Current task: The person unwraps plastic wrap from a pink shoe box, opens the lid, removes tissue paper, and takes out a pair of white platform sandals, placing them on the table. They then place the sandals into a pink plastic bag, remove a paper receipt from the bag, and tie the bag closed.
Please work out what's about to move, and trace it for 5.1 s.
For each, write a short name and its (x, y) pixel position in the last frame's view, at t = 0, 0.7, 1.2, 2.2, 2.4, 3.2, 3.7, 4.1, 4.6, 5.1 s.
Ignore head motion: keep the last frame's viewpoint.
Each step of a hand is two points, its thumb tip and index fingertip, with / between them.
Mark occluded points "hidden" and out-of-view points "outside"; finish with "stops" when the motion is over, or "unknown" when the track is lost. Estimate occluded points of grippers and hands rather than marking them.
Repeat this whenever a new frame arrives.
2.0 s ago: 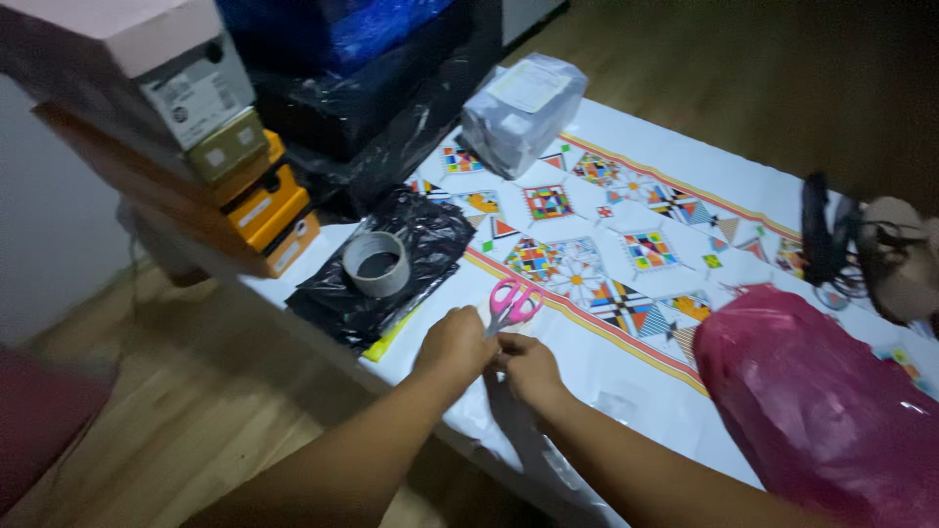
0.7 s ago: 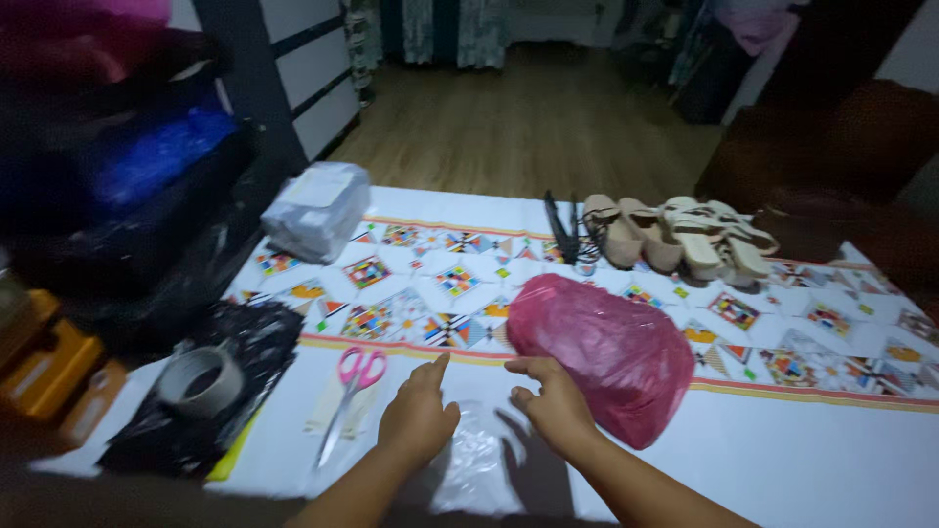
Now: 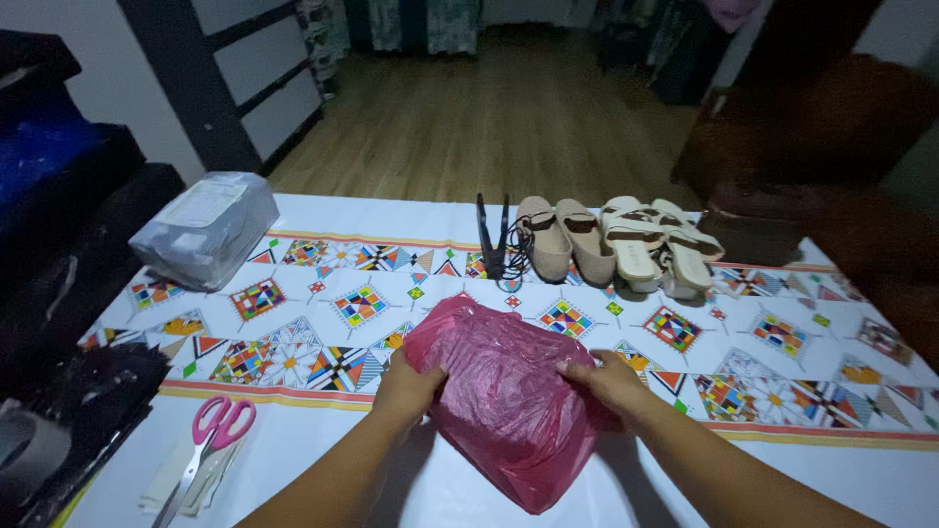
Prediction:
pink plastic-wrapped package: (506, 396) (497, 335) (528, 340) (502, 349) (500, 354) (485, 355) stops
left hand: (442, 370)/(404, 353) (387, 327)/(375, 335) (493, 324)/(467, 298) (463, 376)/(437, 341) (456, 396)/(434, 359) (546, 365)/(559, 342) (548, 362)/(565, 343) (545, 351)/(559, 331) stops
right hand: (560, 366)/(584, 355) (574, 337)/(574, 288) (582, 325)/(599, 291) (581, 385)/(584, 347) (576, 402)/(577, 365) (583, 370)/(582, 369) (577, 371)/(578, 377) (580, 371)/(585, 368) (578, 374)/(567, 361) (578, 365)/(570, 365)

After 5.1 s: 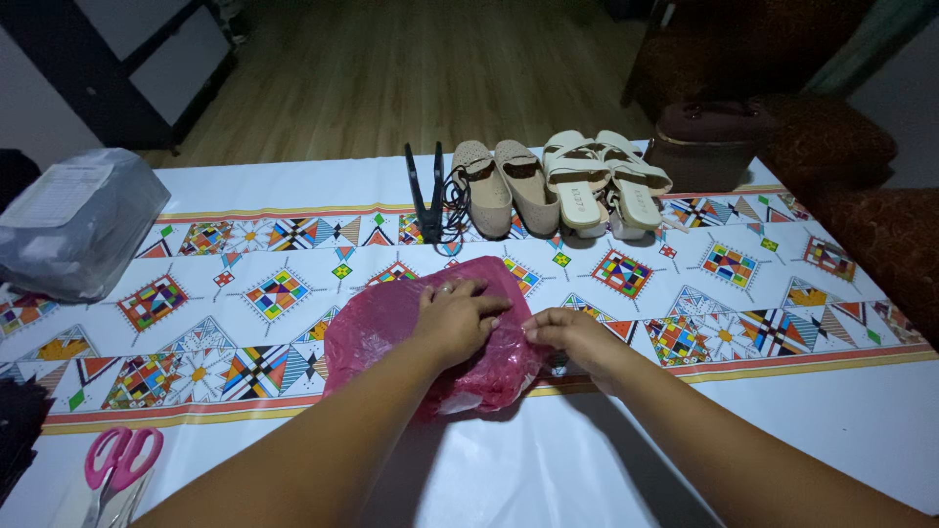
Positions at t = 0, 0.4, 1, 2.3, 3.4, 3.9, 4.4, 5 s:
pink plastic-wrapped package: (425, 337) (428, 336) (431, 340) (431, 338) (429, 342) (429, 340) (422, 326) (418, 300)
strip of clear tape: hidden hidden (514, 334) (487, 321) (508, 350) (539, 368) (525, 320) (477, 210)
left hand: (498, 323)/(508, 305) (507, 310)/(502, 297) (491, 307)/(496, 288) (482, 338)/(483, 311) (465, 339)/(487, 314) (482, 341)/(487, 311) (501, 338)/(491, 328) (451, 252)/(448, 254)
right hand: (531, 336)/(524, 335) (527, 332)/(529, 329) (534, 331)/(533, 331) (508, 328)/(505, 314) (536, 345)/(525, 334) (548, 381)/(551, 347) (528, 305)/(530, 300) (475, 186)/(474, 190)

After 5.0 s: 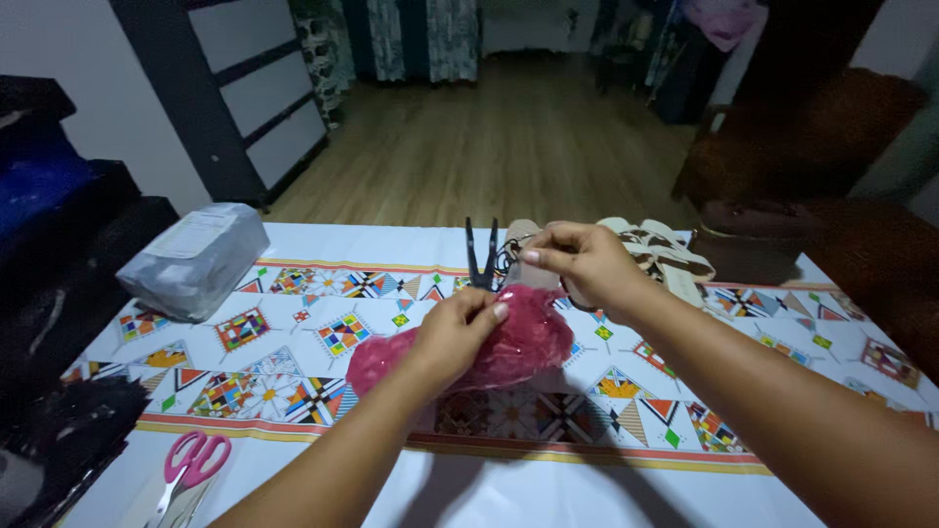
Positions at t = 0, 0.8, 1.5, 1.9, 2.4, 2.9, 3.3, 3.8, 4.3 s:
pink plastic-wrapped package: (469, 348) (495, 356) (500, 352) (505, 351) (505, 351) (507, 350) (510, 344) (513, 342) (507, 347)
strip of clear tape: (528, 276) (531, 277) (551, 270) (541, 261) (543, 261) (546, 262) (541, 258) (553, 259) (563, 261)
left hand: (503, 309)/(499, 312) (510, 280)/(518, 294) (537, 279)/(531, 274) (522, 268)/(522, 278) (522, 262)/(525, 277) (523, 265)/(528, 273) (529, 260)/(528, 269) (535, 269)/(530, 277) (536, 264)/(531, 270)
right hand: (528, 256)/(527, 259) (544, 272)/(537, 268) (555, 251)/(548, 249) (555, 255)/(548, 253) (564, 247)/(556, 246) (570, 253)/(564, 254) (543, 257)/(559, 247) (560, 267)/(564, 247) (566, 266)/(562, 243)

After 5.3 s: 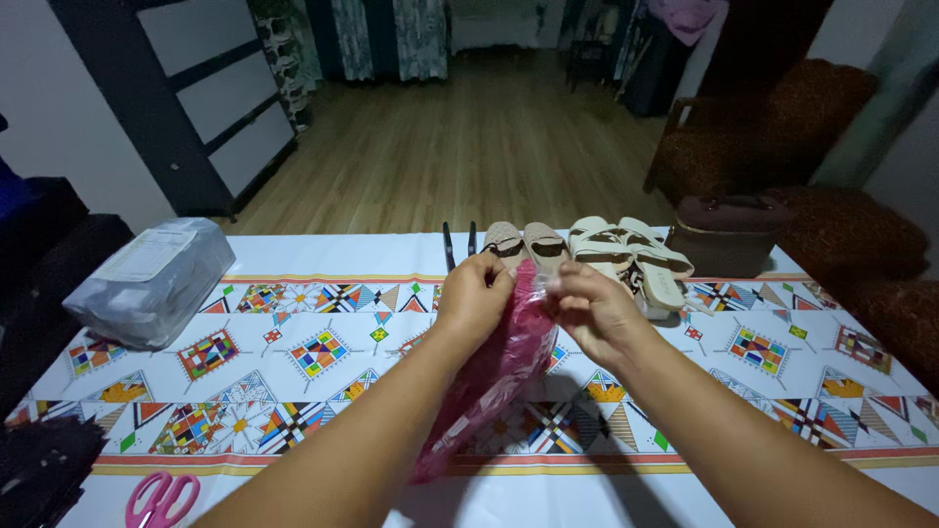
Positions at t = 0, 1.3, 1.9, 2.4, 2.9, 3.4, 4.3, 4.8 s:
pink plastic-wrapped package: (490, 367) (482, 366) (482, 372) (478, 375) (478, 376) (474, 377) (470, 367) (476, 363)
strip of clear tape: (543, 286) (531, 281) (540, 277) (544, 281) (531, 281) (531, 292) (557, 324) (573, 353)
left hand: (513, 271)/(502, 281) (503, 255)/(491, 264) (529, 258)/(520, 259) (508, 250)/(502, 254) (521, 272)/(505, 262) (510, 280)/(497, 279) (471, 264)/(462, 270) (468, 258)/(462, 260)
right hand: (559, 278)/(562, 267) (547, 278)/(557, 273) (553, 267)/(562, 263) (564, 268)/(565, 269) (548, 272)/(546, 265) (552, 293)/(559, 287) (600, 331)/(607, 319) (638, 378)/(647, 363)

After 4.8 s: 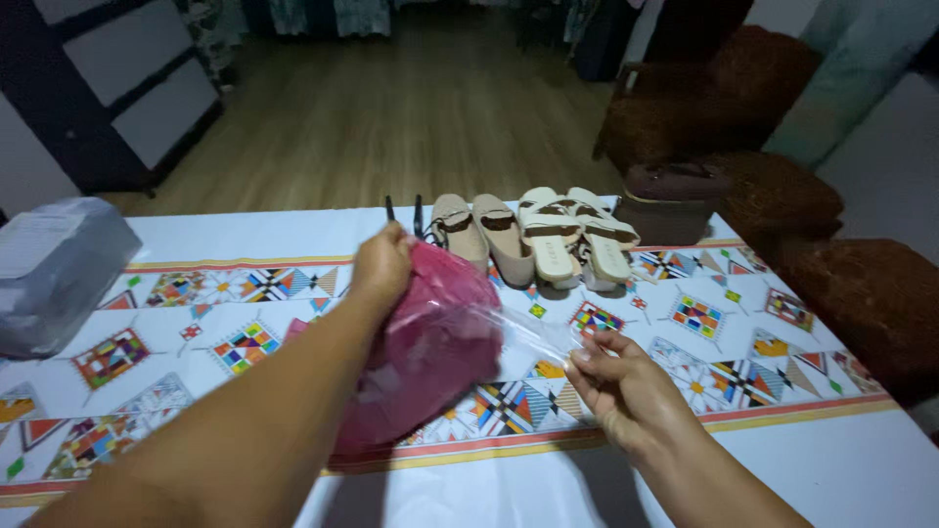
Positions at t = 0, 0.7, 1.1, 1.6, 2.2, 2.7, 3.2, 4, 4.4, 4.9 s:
pink plastic-wrapped package: (423, 346) (418, 335) (384, 349) (376, 356) (462, 405) (458, 402) (460, 404) (468, 422) (447, 410) (447, 410)
strip of clear tape: (521, 331) (539, 353) (493, 341) (460, 314) (450, 340) (464, 361) (506, 381) (525, 383) (405, 396) (266, 522)
left hand: (409, 235)/(404, 237) (399, 212)/(396, 226) (387, 240)/(347, 223) (407, 300)/(352, 246) (376, 343)/(317, 367) (389, 348)/(387, 327) (387, 350)/(387, 335) (454, 326)/(452, 313) (361, 394)/(362, 403) outside/(132, 522)
right hand: (585, 354)/(594, 338) (600, 375)/(599, 354) (592, 310)/(544, 341) (450, 294)/(445, 299) (423, 317)/(417, 324) (448, 353)/(448, 357) (499, 368)/(496, 368) (524, 371)/(519, 369) (389, 406)/(387, 398) outside/(251, 506)

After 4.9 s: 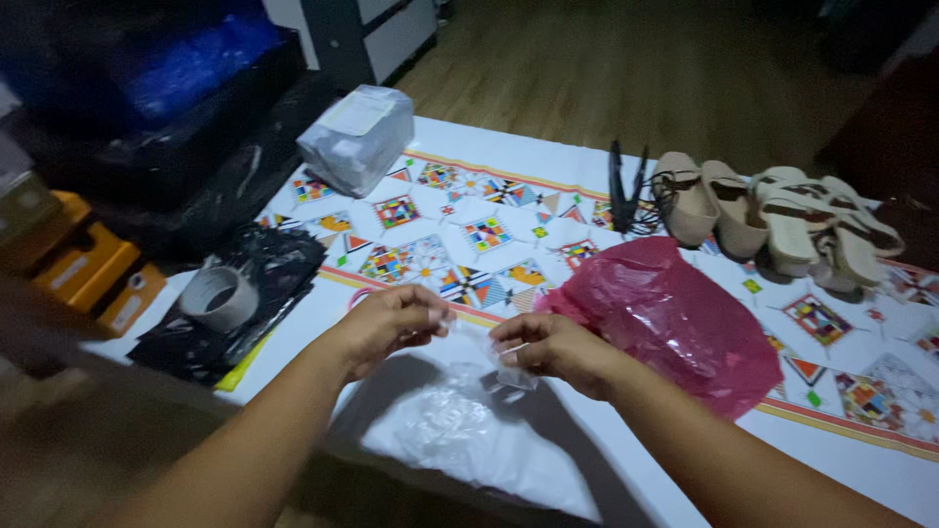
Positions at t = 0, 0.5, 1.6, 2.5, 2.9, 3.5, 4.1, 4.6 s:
pink plastic-wrapped package: (672, 323) (672, 323) (675, 341) (664, 349) (659, 356) (668, 315) (637, 321) (631, 288)
strip of clear tape: (491, 361) (459, 401) (424, 411) (424, 411) (424, 411) (424, 411) hidden hidden
left hand: (434, 315)/(438, 314) (420, 436)/(430, 429) (620, 330)/(611, 319) (631, 300)/(619, 308) (629, 313)/(617, 319) (609, 290)/(609, 299) (597, 247)/(607, 247) (632, 250)/(603, 215)
right hand: (509, 357)/(499, 340) (499, 405)/(480, 401) (675, 323)/(672, 309) (662, 318)/(658, 295) (658, 328)/(658, 306) (673, 324)/(671, 304) (688, 333)/(681, 289) (674, 273)/(656, 258)

